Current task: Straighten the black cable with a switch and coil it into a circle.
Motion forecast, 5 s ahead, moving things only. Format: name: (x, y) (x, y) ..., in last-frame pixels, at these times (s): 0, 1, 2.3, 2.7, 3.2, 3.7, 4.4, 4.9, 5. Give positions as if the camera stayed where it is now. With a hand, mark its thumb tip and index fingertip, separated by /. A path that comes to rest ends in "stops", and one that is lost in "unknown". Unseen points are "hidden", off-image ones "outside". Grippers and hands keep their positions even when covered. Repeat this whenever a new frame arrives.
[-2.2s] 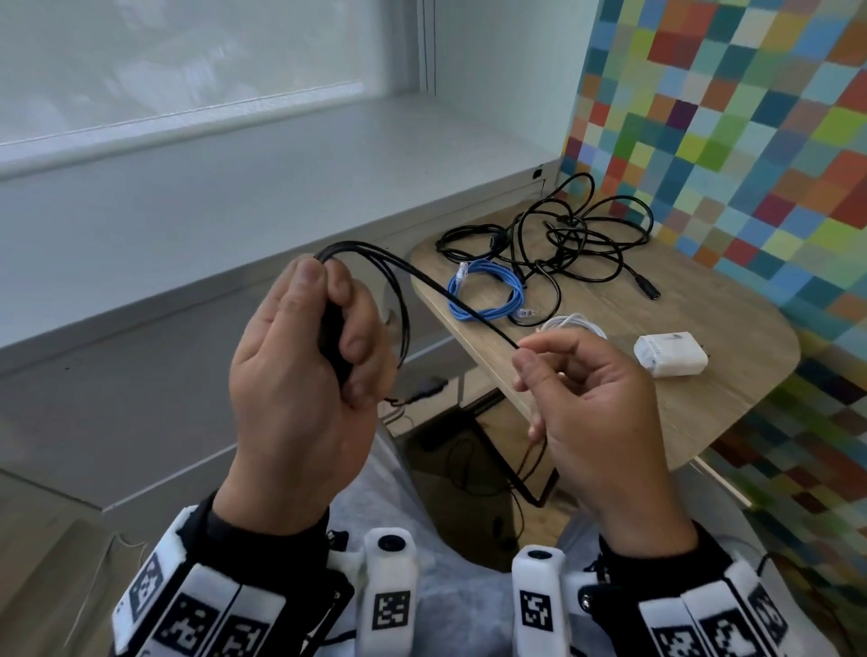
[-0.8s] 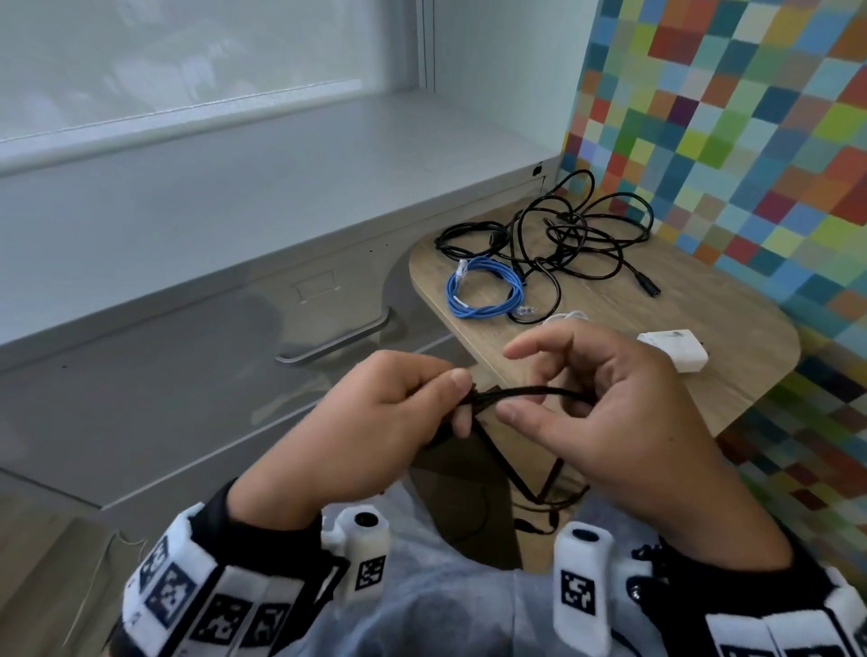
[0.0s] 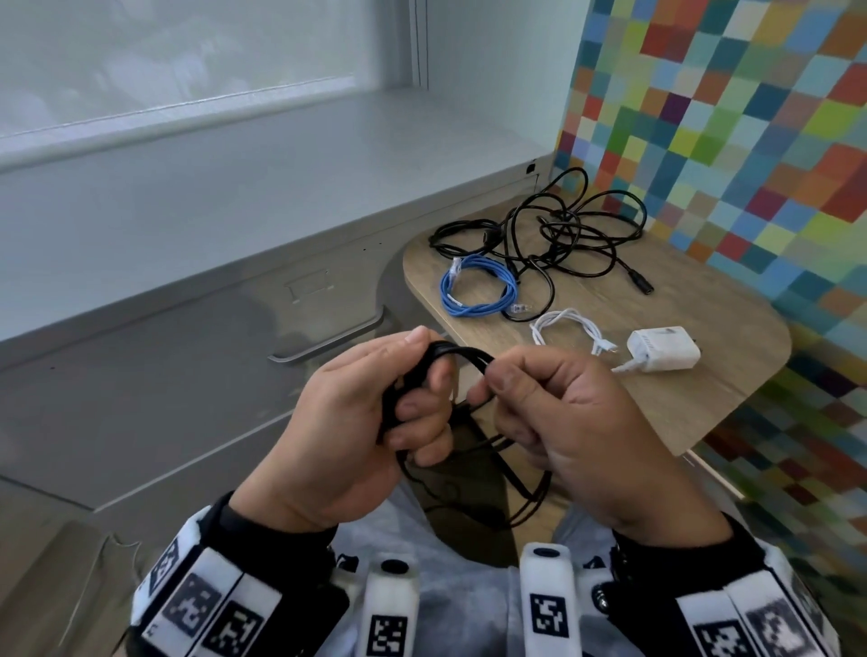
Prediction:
black cable with red switch: (463, 406) (483, 376) (413, 363) (436, 355) (449, 376) (487, 419) (459, 411) (474, 406) (471, 401)
left hand: (430, 338)/(436, 391) (470, 361)/(448, 404) (376, 299)/(406, 325) (415, 312)/(427, 344) (449, 328)/(460, 344) (473, 376)/(443, 425) (445, 365)/(427, 419) (451, 325)/(434, 395) (442, 324)/(428, 395)
right hand: (503, 370)/(478, 404) (464, 406)/(454, 406) (449, 410)/(417, 378) (482, 384)/(462, 351) (451, 423)/(416, 394) (467, 443)/(453, 415) (497, 372)/(490, 346) (487, 355)/(471, 333) (484, 351)/(468, 327)

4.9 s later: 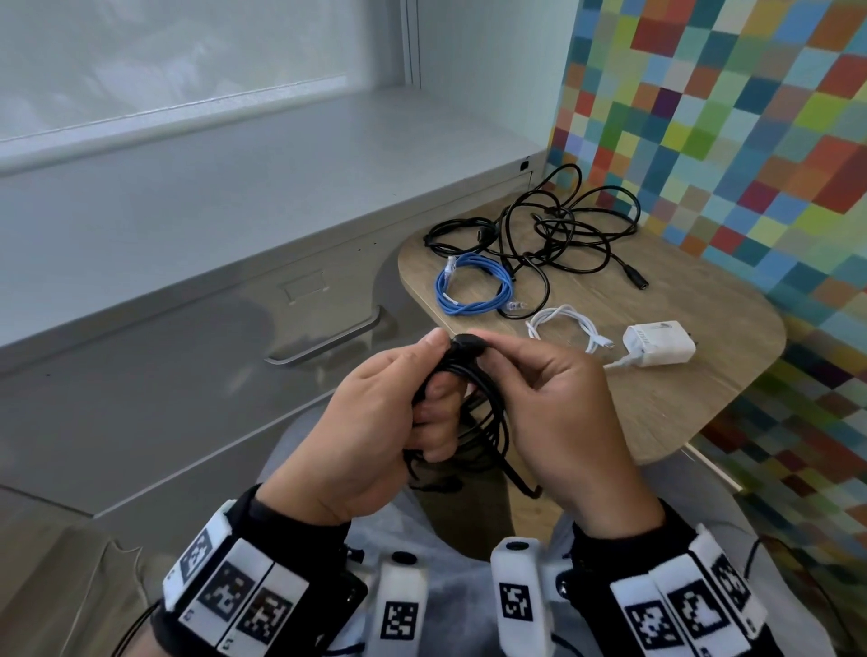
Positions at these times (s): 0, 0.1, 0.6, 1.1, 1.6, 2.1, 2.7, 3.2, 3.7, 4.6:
black cable with red switch: (470, 404) (466, 399) (467, 375) (466, 373) (484, 388) (448, 368) (462, 369) (462, 388) (457, 369) (464, 371)
left hand: (445, 324)/(429, 394) (436, 323)/(423, 394) (449, 321)/(442, 393) (458, 311)/(472, 369) (468, 325)/(462, 387) (402, 293)/(415, 360) (435, 306)/(440, 371) (467, 316)/(463, 337) (437, 307)/(446, 341) (423, 295)/(441, 305)
right hand: (482, 353)/(466, 331) (479, 349)/(463, 325) (464, 377)/(455, 341) (479, 370)/(474, 330) (479, 397)/(469, 332) (472, 376)/(478, 345) (468, 364)/(502, 296) (481, 364)/(466, 377) (481, 355)/(494, 329) (481, 366)/(490, 363)

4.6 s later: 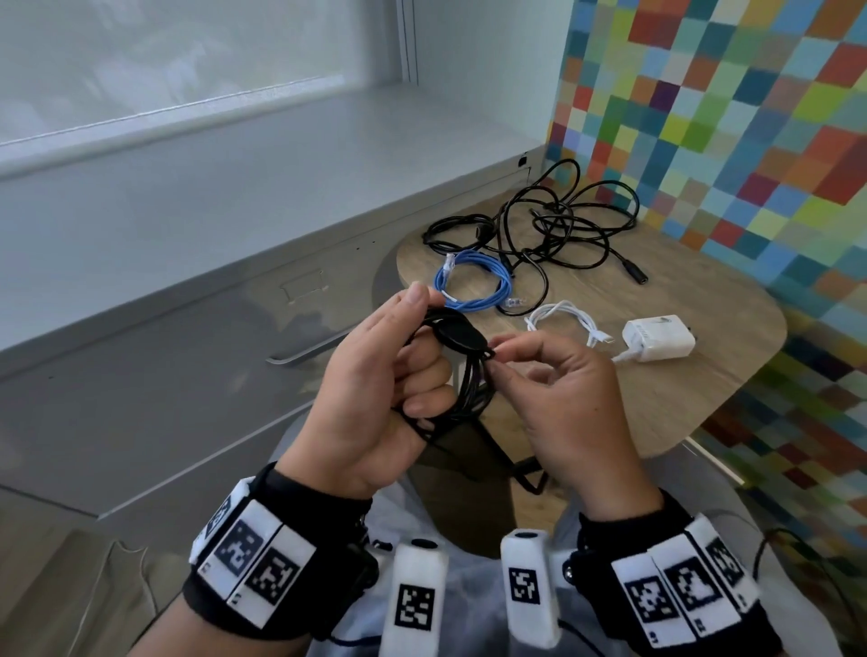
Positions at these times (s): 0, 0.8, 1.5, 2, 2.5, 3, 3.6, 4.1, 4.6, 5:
black cable with red switch: (462, 368) (462, 368) (463, 377) (458, 364) (467, 374) (470, 357) (526, 329) (487, 349) stops
left hand: (420, 292)/(438, 302) (435, 303)/(438, 320) (432, 306)/(439, 327) (426, 295)/(441, 307) (450, 309)/(462, 322) (438, 318)/(458, 309) (461, 379)/(472, 382) (436, 318)/(429, 304) (425, 304)/(420, 315) (416, 303)/(410, 310)
right hand: (480, 363)/(489, 359) (473, 372)/(474, 343) (482, 358)/(478, 337) (452, 384)/(455, 336) (465, 378)/(455, 365) (483, 378)/(478, 345) (533, 348)/(529, 332) (491, 370)/(488, 356) (483, 374)/(476, 350) (485, 372)/(480, 354)

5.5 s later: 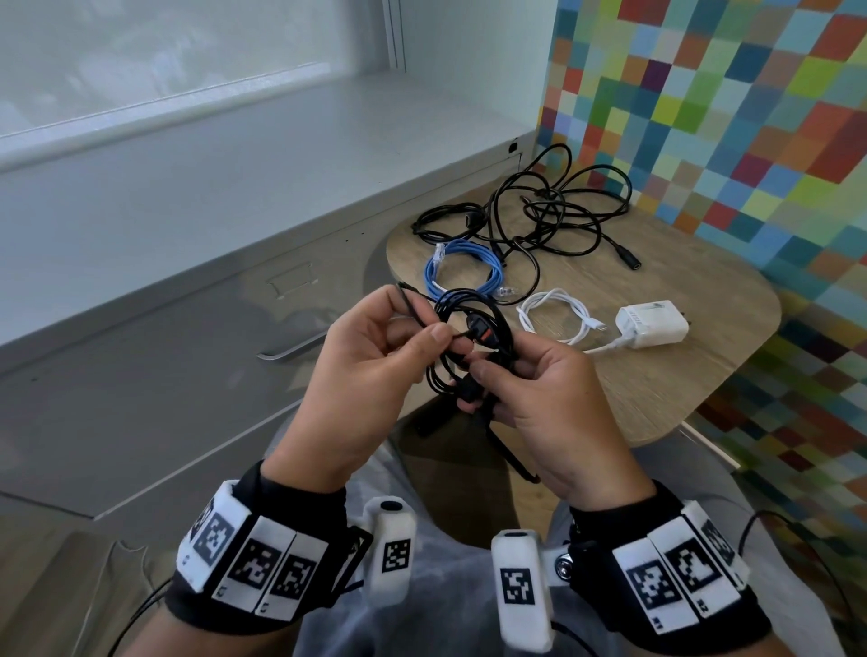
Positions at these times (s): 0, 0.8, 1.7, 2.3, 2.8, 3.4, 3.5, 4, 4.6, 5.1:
black cable with red switch: (470, 341) (473, 346) (477, 335) (482, 333) (514, 317) (517, 312) (502, 323) (486, 324) (479, 330) (467, 330)
left hand: (441, 326)/(432, 324) (411, 321)/(406, 319) (458, 349)/(462, 315) (451, 354)/(456, 345) (420, 361)/(438, 366) (454, 387)/(453, 311) (461, 365)/(475, 329) (460, 343)/(461, 355) (459, 348)/(467, 332) (460, 352)/(417, 294)
right hand: (476, 365)/(467, 344) (475, 363)/(473, 327) (482, 357)/(476, 337) (485, 351)/(480, 333) (517, 330)/(510, 316) (524, 329)/(517, 319) (512, 336)/(503, 323) (492, 345)/(484, 323) (481, 355)/(474, 317) (479, 362)/(469, 340)

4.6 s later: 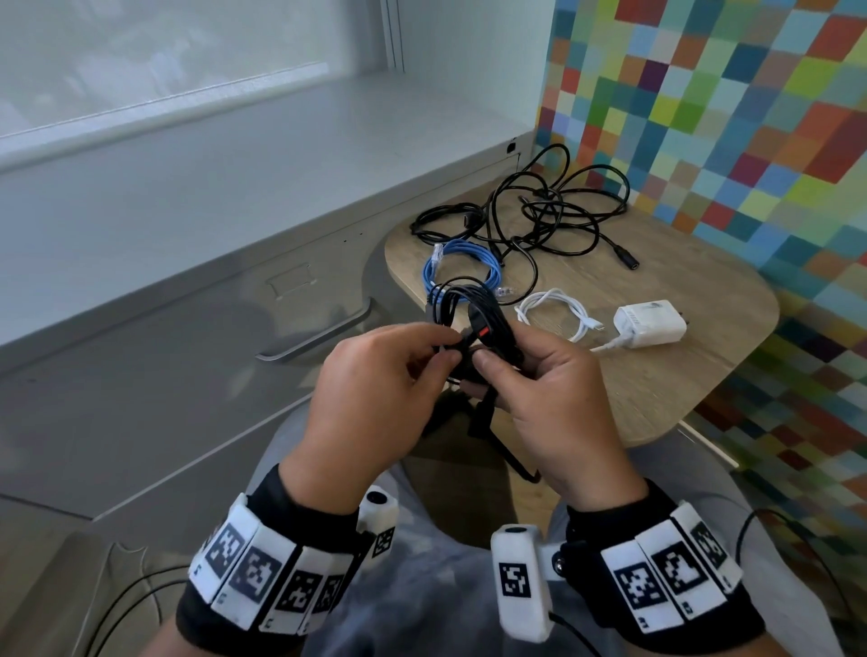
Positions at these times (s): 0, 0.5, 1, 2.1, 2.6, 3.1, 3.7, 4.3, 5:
black cable with red switch: (477, 331) (464, 330) (464, 339) (435, 309) (451, 316) (459, 316) (517, 303) (750, 235) (747, 264)
left hand: (457, 348)/(465, 332) (458, 353)/(415, 295) (463, 350)/(458, 332) (405, 272)/(408, 291) (424, 277)/(425, 313) (436, 273)/(438, 320) (442, 293)/(460, 300) (612, 317)/(595, 326) (614, 325)/(597, 324)
right hand: (479, 355)/(471, 318) (477, 362)/(467, 340) (478, 362)/(465, 338) (457, 391)/(455, 319) (456, 368)/(482, 286) (473, 350)/(465, 304) (547, 318)/(527, 308) (771, 242)/(754, 244) (762, 247)/(764, 234)

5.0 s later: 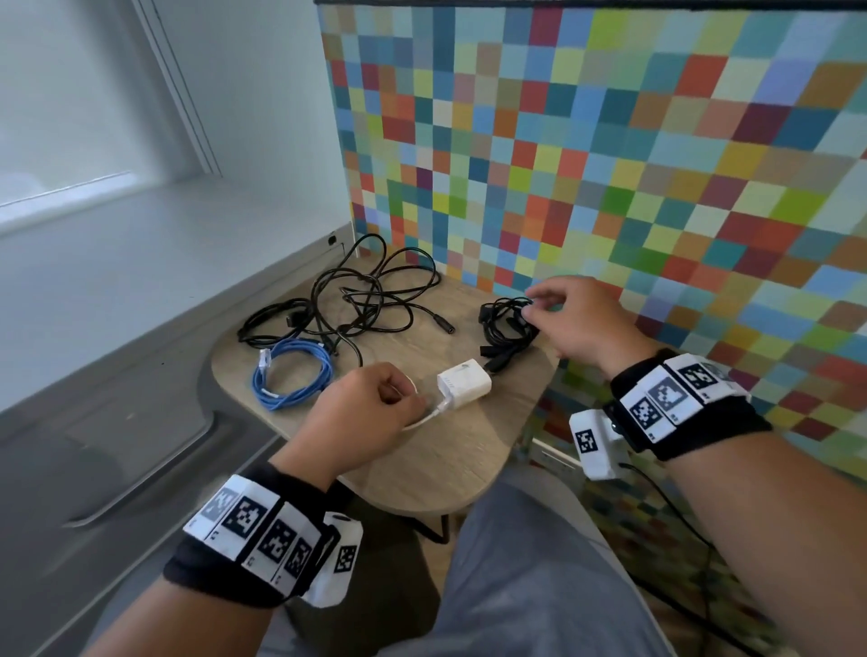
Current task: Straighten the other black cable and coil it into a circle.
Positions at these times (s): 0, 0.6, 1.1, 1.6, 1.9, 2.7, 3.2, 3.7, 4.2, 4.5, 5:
black cable with red switch: (508, 325) (483, 311) stops
short coiled black power cord: (276, 321) (279, 307) (282, 295) (296, 263) (251, 280) (276, 332) (295, 325) (295, 325) (295, 325) hidden hidden
long tangled black cable: (370, 298) (370, 298) (370, 298) (370, 298) (370, 298) (370, 298) (370, 298) (369, 294) (393, 237) (391, 219) (385, 236)
left hand: (429, 396)/(417, 397) (323, 305)/(303, 273) (273, 280)/(284, 271) (248, 237)/(271, 223) (204, 242)/(235, 240) (263, 309)/(243, 337) (338, 257)/(323, 261) (357, 238)/(355, 247) (293, 171)/(297, 178) (324, 105)/(328, 115) (353, 55)/(363, 58)
right hand: (523, 304)/(525, 293) (405, 348)/(403, 334) (426, 356)/(421, 341) (401, 345)/(393, 330) (401, 354)/(391, 340) (401, 362)/(394, 347) (469, 276)/(463, 267) (392, 288)/(391, 292) (477, 182)/(469, 195) (428, 167)/(455, 171) (410, 158)/(394, 185)

